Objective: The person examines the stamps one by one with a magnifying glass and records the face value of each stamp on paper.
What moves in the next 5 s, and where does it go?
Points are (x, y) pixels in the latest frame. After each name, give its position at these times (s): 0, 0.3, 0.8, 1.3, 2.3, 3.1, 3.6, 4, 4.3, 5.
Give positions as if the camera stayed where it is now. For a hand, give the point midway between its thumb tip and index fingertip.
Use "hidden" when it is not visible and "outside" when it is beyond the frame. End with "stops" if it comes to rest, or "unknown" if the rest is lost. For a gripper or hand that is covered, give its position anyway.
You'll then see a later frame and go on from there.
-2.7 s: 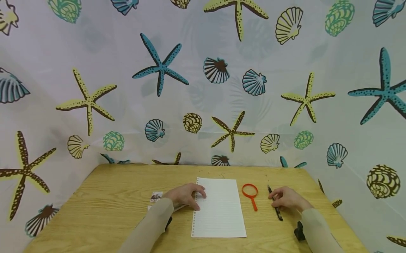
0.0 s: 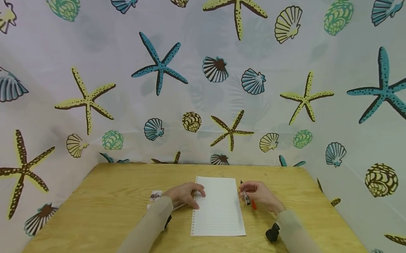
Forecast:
black pen: (245, 193) (247, 192) (243, 190) (234, 191) (228, 187) stops
right hand: (227, 185) (223, 185) (218, 181) (209, 183) (203, 187) stops

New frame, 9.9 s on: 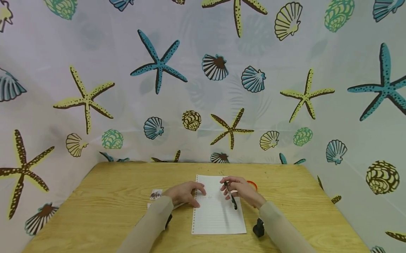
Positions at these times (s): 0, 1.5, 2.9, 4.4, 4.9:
black pen: (230, 194) (240, 191) (262, 191) (270, 198) (270, 198)
right hand: (211, 178) (222, 175) (241, 178) (246, 185) (246, 186)

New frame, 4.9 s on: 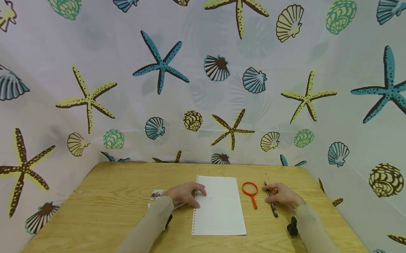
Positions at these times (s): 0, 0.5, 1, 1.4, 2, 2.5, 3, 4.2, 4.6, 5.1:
red magnifying glass: (251, 194) (251, 194) (251, 194) (251, 194) (251, 194) (252, 193) (251, 191) (250, 189) (245, 187) (237, 187)
left hand: (193, 194) (193, 193) (193, 192) (194, 188) (186, 183) (180, 182) (173, 183) (153, 187) stops
right hand: (247, 187) (248, 186) (249, 182) (245, 180) (238, 189) (236, 192) (237, 193) (235, 189) (231, 188) (225, 188)

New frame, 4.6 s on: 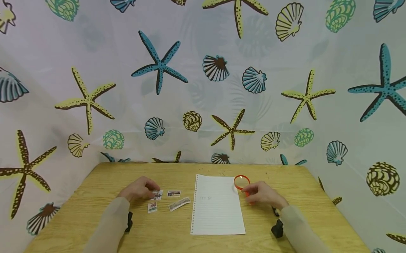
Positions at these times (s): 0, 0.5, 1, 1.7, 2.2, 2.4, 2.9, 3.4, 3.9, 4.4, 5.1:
red magnifying glass: (244, 188) (236, 188) (226, 190) (211, 192) (198, 195) (195, 195) (185, 196) (175, 201) (167, 202) stops
right hand: (229, 188) (222, 189) (214, 190) (201, 193) (190, 195) (187, 196) (179, 198) (171, 201) (165, 202) stops

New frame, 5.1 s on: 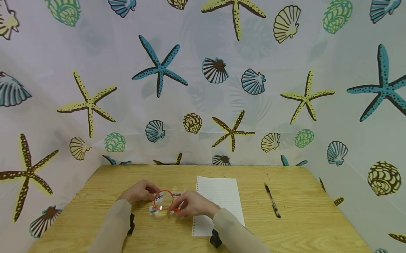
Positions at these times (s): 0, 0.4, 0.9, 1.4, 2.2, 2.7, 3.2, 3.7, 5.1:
red magnifying glass: (168, 203) (173, 202) (189, 200) (208, 193) (228, 188) (236, 189) (244, 192) (248, 193) (249, 195)
left hand: (153, 188) (153, 188) (154, 186) (157, 179) (183, 181) (190, 186) (192, 193) stops
right hand: (166, 204) (170, 202) (184, 201) (198, 193) (215, 188) (221, 189) (228, 191) (231, 192) (236, 190)

